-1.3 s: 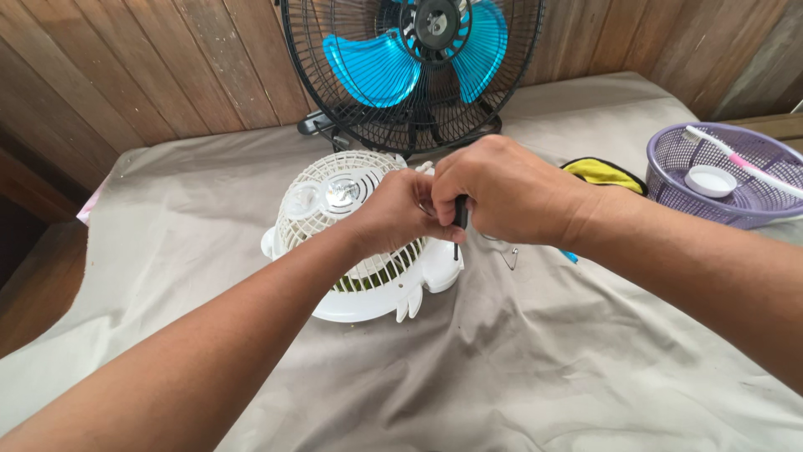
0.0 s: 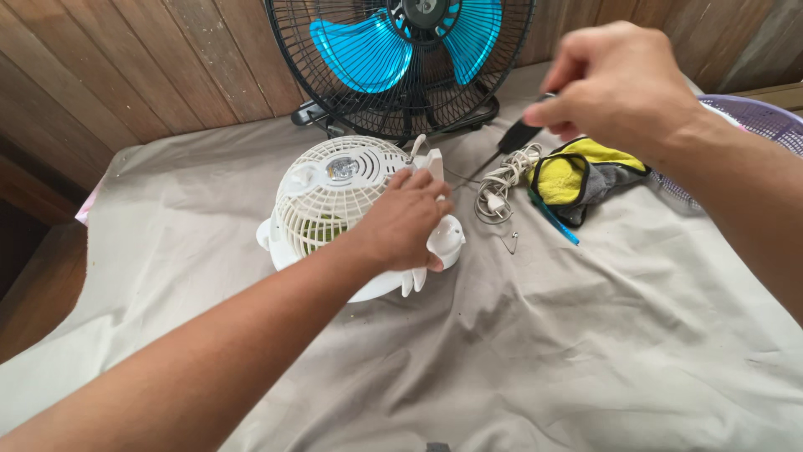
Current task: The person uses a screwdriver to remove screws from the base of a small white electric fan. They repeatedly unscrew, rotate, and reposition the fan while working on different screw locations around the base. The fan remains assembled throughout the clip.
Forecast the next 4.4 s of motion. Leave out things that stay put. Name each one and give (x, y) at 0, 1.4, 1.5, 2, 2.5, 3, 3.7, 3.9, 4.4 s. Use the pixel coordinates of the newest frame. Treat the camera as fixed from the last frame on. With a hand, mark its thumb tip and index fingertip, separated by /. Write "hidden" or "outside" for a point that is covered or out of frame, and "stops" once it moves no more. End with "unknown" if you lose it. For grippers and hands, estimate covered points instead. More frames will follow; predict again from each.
small white electric fan: (355, 220) (357, 209) (364, 215) (352, 219) (351, 214) (346, 206) (353, 209) (359, 212) (345, 225)
black-handled screwdriver: (512, 141) hidden hidden hidden (508, 247) stops
left hand: (437, 270)/(453, 209) (429, 256)/(461, 210) (400, 234)/(413, 193) (279, 253)/(284, 257) (266, 258)/(314, 238) (251, 261)/(289, 230) (271, 254)/(308, 246) (271, 237)/(287, 239) (305, 292)/(295, 298)
right hand: (531, 126)/(550, 109) (438, 269)/(450, 218) (438, 268)/(449, 219) (428, 275)/(453, 230) (399, 275)/(431, 267) (387, 257)/(414, 265) (413, 254)/(431, 255) (421, 258)/(436, 258) (440, 206)/(447, 207)

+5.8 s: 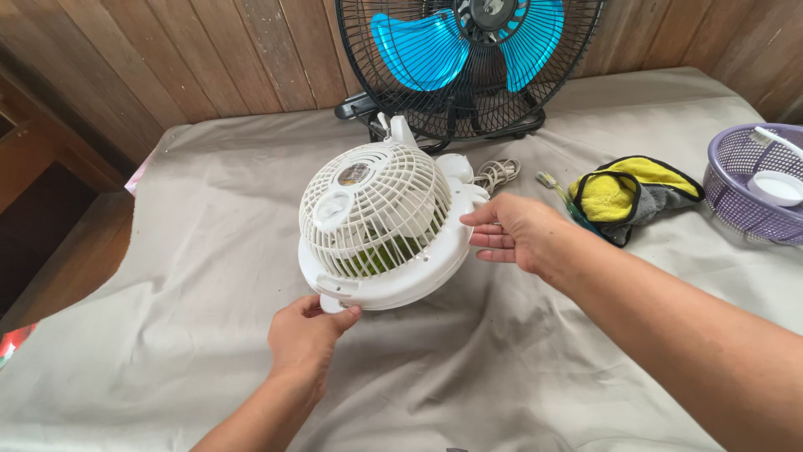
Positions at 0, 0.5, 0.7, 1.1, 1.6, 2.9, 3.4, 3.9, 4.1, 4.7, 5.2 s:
small white electric fan: (383, 222) (393, 226) (392, 222) (391, 223) (396, 224) stops
black-handled screwdriver: hidden hidden hidden hidden hidden (534, 185) (520, 204) (515, 201) (514, 202) (511, 198) (496, 196)
left hand: (358, 310)/(344, 305) (360, 319)/(335, 313) (360, 314)/(340, 309) (356, 312)/(341, 311) (308, 241)/(314, 255) (480, 230)/(466, 164) (462, 193)/(465, 162) stops
right hand: (468, 220)/(471, 216) (478, 249)/(479, 251) (476, 241)/(477, 240) (478, 233)/(479, 230) (479, 235)/(493, 224) (547, 178)/(554, 176) (520, 187)/(539, 183) (516, 182)/(536, 181) (516, 183)/(537, 185) (513, 175)/(535, 186) (498, 185)/(499, 176)

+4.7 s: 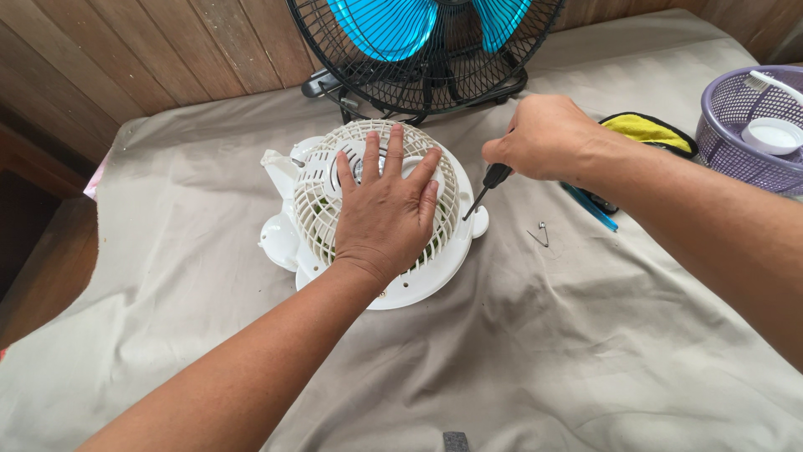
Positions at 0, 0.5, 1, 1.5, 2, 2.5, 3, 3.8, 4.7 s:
black-handled screwdriver: (492, 180) (475, 179) (482, 174) (475, 190) (468, 201) (497, 160) (522, 201) (507, 206) (517, 212)
left hand: (435, 183)/(436, 148) (436, 186)/(437, 148) (436, 182)/(436, 145) (435, 185)/(434, 146) (430, 183)/(429, 142) (421, 230)/(409, 135) (204, 251)/(184, 242) (198, 283)/(192, 283) (299, 319)/(286, 265)
right hand: (491, 154)/(517, 164) (476, 168)/(476, 157) (466, 140)/(479, 111) (450, 146)/(479, 124) (461, 169)/(462, 139) (490, 139)/(501, 132) (499, 231)/(509, 240) (470, 194)/(469, 189) (482, 219)/(479, 222)

